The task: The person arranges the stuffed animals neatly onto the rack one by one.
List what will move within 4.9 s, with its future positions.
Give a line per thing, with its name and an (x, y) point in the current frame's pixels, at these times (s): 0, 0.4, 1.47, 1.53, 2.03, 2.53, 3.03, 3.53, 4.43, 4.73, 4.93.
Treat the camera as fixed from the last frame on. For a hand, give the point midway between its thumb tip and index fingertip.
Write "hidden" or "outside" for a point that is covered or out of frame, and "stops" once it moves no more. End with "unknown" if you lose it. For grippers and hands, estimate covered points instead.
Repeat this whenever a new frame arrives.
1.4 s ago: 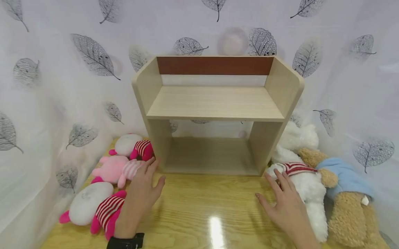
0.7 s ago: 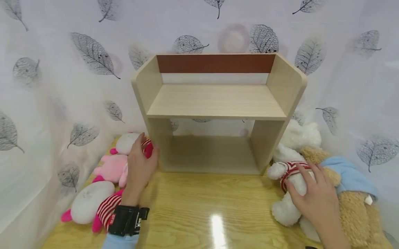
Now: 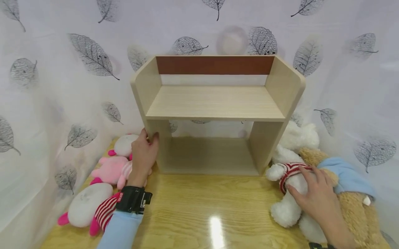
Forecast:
white teddy bear in striped sweater: (295, 173) (293, 172) (296, 160) (293, 160) (297, 167) (277, 177) (255, 188) (260, 188) (250, 182) stops
right hand: (295, 178) (287, 176) (316, 167) (315, 167) (323, 182) unknown

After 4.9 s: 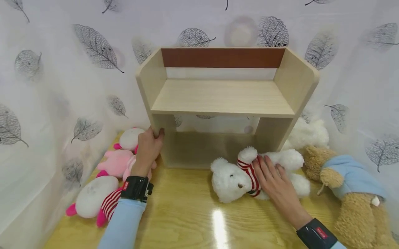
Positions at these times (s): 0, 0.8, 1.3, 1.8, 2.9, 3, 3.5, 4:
white teddy bear in striped sweater: (254, 178) (251, 181) (253, 181) (252, 182) (252, 180) (250, 179) (237, 164) (230, 155)
right hand: (260, 169) (253, 182) (254, 181) (253, 180) (253, 179) (251, 177) (235, 160) (228, 151)

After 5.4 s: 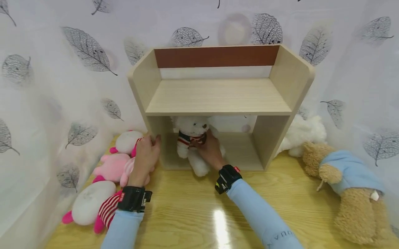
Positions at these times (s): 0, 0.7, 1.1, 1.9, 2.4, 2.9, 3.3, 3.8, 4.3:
white teddy bear in striped sweater: (195, 142) (185, 137) stops
right hand: (195, 135) (185, 134) (184, 135) (186, 153) (183, 150) (185, 150) (196, 157) (219, 174) (261, 169)

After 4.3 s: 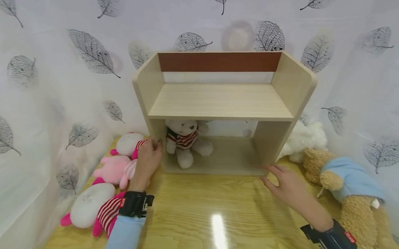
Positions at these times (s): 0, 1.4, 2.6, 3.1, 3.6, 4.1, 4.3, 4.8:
brown teddy bear in blue hoodie: (349, 187) (347, 186) (344, 181) (343, 178) (321, 172) stops
right hand: (262, 174) (347, 178) (366, 178) (374, 178) (339, 165) (349, 167) (345, 167) (323, 170)

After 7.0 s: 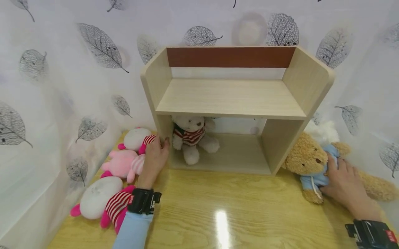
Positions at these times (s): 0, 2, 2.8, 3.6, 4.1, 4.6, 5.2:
brown teddy bear in blue hoodie: (325, 173) (312, 192) (270, 185) (255, 172) (248, 161) (245, 154) (240, 144)
right hand: (325, 171) (306, 183) (270, 178) (258, 167) (253, 154) (251, 146) (244, 140)

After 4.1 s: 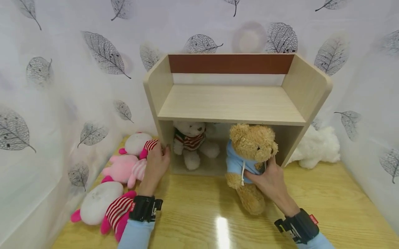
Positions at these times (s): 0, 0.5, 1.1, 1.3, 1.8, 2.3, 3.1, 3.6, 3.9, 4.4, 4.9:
brown teddy bear in blue hoodie: (249, 166) (245, 158) (241, 148) (238, 145) (236, 143) (234, 143) (232, 143) (228, 143) (218, 143) stops
right hand: (254, 159) (252, 151) (245, 144) (242, 142) (237, 141) (236, 146) (237, 152) (229, 151) (219, 151) stops

